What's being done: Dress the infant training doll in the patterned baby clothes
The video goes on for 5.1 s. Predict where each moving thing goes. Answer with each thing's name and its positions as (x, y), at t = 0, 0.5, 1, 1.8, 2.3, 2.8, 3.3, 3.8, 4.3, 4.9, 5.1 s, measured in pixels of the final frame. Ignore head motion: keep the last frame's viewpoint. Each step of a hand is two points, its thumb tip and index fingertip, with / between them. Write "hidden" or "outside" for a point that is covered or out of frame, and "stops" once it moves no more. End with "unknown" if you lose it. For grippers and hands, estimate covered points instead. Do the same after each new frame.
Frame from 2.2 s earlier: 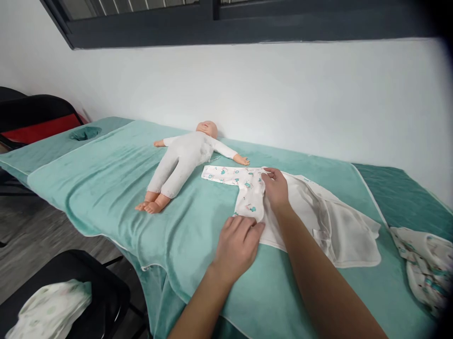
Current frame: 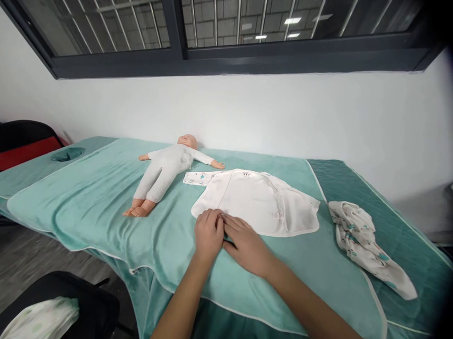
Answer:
right hand: (226, 239)/(217, 219) (290, 189)/(291, 185) unknown

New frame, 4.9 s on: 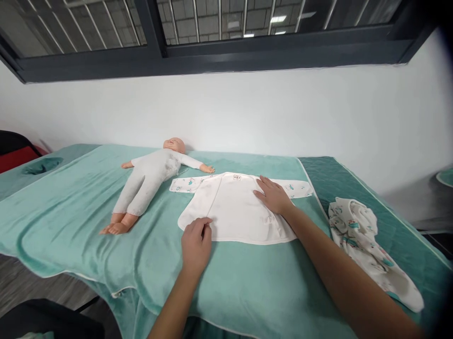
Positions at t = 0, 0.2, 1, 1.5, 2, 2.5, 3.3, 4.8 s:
patterned white baby shirt: (239, 207) (241, 207) (244, 208) (246, 207) (244, 206) (245, 206) (242, 203) (250, 213)
left hand: (205, 227)/(212, 222) (205, 227)/(212, 223) (204, 229)/(211, 225) (204, 228)/(211, 225) (204, 227)/(211, 223) (202, 230)/(210, 226) (189, 224)/(185, 218) (138, 170)/(148, 178)
right hand: (256, 191)/(256, 181) (253, 189)/(255, 179) (237, 185)/(241, 178) (273, 186)/(276, 181) (296, 208)/(298, 205) (267, 216)/(268, 205) (298, 224)/(302, 216) (166, 151)/(175, 153)

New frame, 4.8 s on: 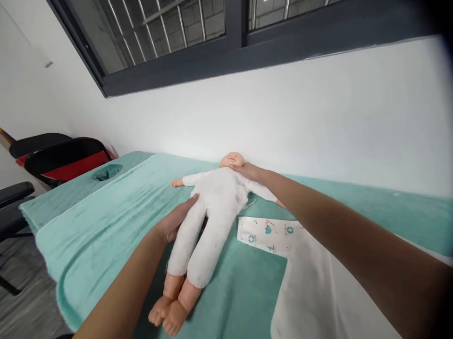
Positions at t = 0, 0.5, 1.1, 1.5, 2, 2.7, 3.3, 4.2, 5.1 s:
infant training doll: (215, 200) (365, 252) outside outside outside outside outside outside outside
patterned white baby shirt: (336, 282) (336, 282) (336, 282) (336, 282) (336, 274) (351, 285) (352, 288) (339, 274) (354, 274)
left hand: (199, 194)/(208, 204) (340, 242)/(336, 244) (422, 300)/(420, 310) (387, 301)/(390, 307) (313, 245)/(310, 245) (295, 238)/(297, 237) (294, 235)/(295, 239) (303, 241)/(300, 242) (363, 236)/(358, 253)

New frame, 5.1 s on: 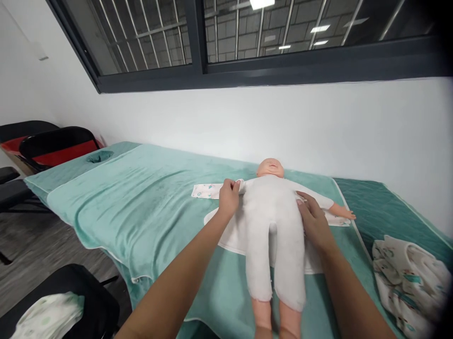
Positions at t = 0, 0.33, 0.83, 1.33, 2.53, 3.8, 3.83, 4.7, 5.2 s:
infant training doll: (273, 212) (260, 209) (260, 210) (259, 210) (255, 203) (250, 203) (250, 203) (250, 207) (252, 208)
patterned white baby shirt: (265, 221) (260, 216) (261, 217) (259, 210) (262, 207) (266, 207) (266, 207) (268, 209) (260, 206)
left hand: (238, 181)/(236, 189) (242, 170)/(241, 178) (246, 187)/(255, 188) (241, 218)/(244, 219) (304, 205)/(308, 204) (293, 198)/(295, 197) (293, 198)/(294, 198) (292, 212)/(290, 209) (287, 193)/(286, 189)
right hand: (298, 200)/(296, 192) (284, 205)/(281, 191) (281, 207)/(277, 194) (282, 207)/(278, 194) (280, 210)/(273, 199) (353, 200)/(342, 203) (355, 200)/(344, 203) (352, 202)/(324, 202) (302, 217)/(295, 198)

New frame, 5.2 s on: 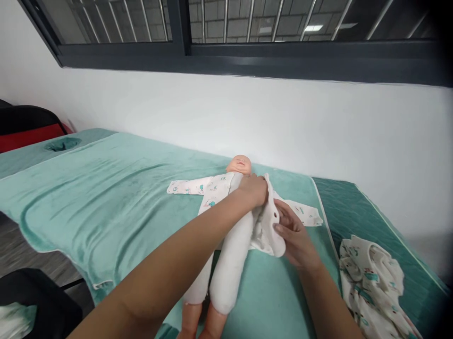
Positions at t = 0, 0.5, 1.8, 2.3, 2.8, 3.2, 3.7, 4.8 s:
infant training doll: (230, 209) (228, 222) (228, 222) (228, 222) (228, 222) (228, 222) (228, 222) (235, 204)
patterned white baby shirt: (237, 207) (235, 206) (240, 208) (236, 210) (230, 212) (230, 214) (230, 214) (238, 197)
left hand: (265, 194)/(266, 189) (248, 178)/(253, 169) (207, 242)/(211, 238) (188, 248)/(187, 251) (181, 250)/(189, 240) (185, 237)/(191, 231) (192, 211)/(195, 206) (219, 182)/(220, 179)
right hand: (276, 222)/(272, 200) (267, 223)/(265, 209) (262, 246)/(267, 243) (271, 251)/(277, 238) (249, 253)/(240, 231) (259, 257)/(253, 234) (268, 213)/(260, 208) (264, 191)/(256, 188)

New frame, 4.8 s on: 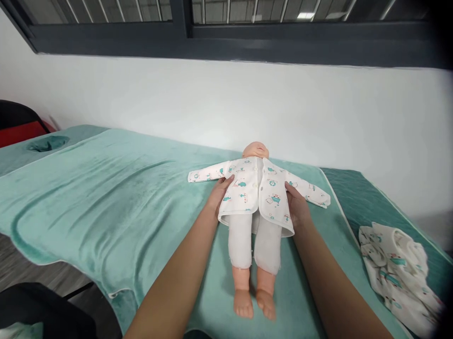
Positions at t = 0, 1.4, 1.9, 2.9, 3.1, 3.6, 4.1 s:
left hand: (235, 176)/(233, 173) (202, 195)/(200, 188) (222, 218)/(222, 213) (215, 191)/(221, 196) (202, 189)/(211, 189) (202, 205)/(203, 216) (229, 233)/(231, 224)
right hand: (283, 183)/(273, 181) (295, 234)/(303, 215) (293, 233)/(291, 217) (301, 206)/(292, 209) (321, 208)/(310, 201) (329, 246)/(321, 245) (395, 281)/(407, 256)

